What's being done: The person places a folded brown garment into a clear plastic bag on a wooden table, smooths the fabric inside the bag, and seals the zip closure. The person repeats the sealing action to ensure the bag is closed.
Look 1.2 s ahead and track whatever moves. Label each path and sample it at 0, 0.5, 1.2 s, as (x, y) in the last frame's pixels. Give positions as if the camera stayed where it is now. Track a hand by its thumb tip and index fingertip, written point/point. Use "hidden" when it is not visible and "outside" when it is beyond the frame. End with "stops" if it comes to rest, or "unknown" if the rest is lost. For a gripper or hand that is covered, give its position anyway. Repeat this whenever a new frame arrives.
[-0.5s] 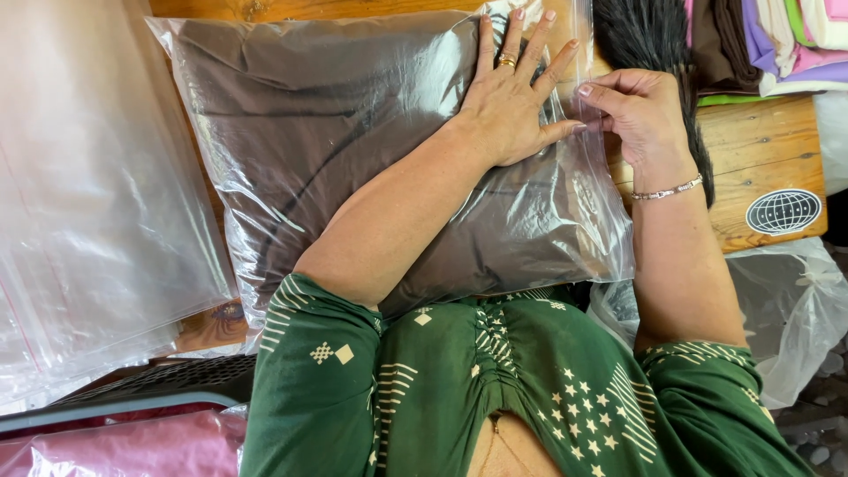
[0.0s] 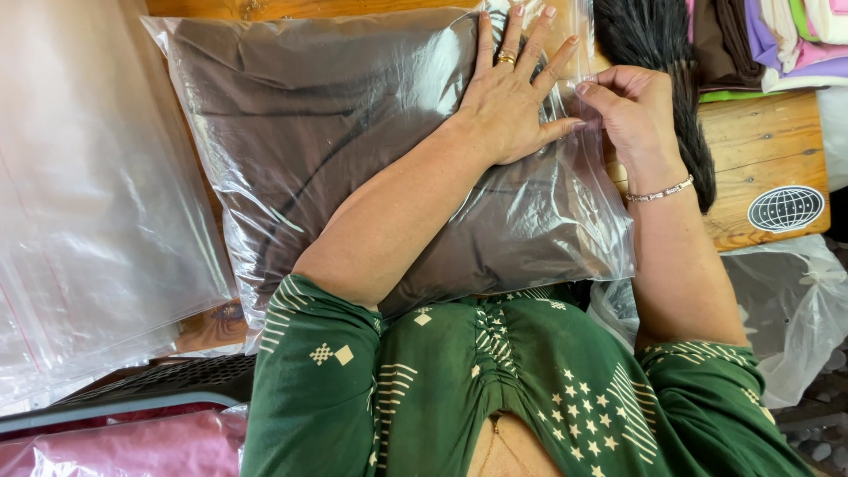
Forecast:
right hand: (576, 86)/(582, 90) (583, 86)/(578, 78) (579, 74)/(582, 73)

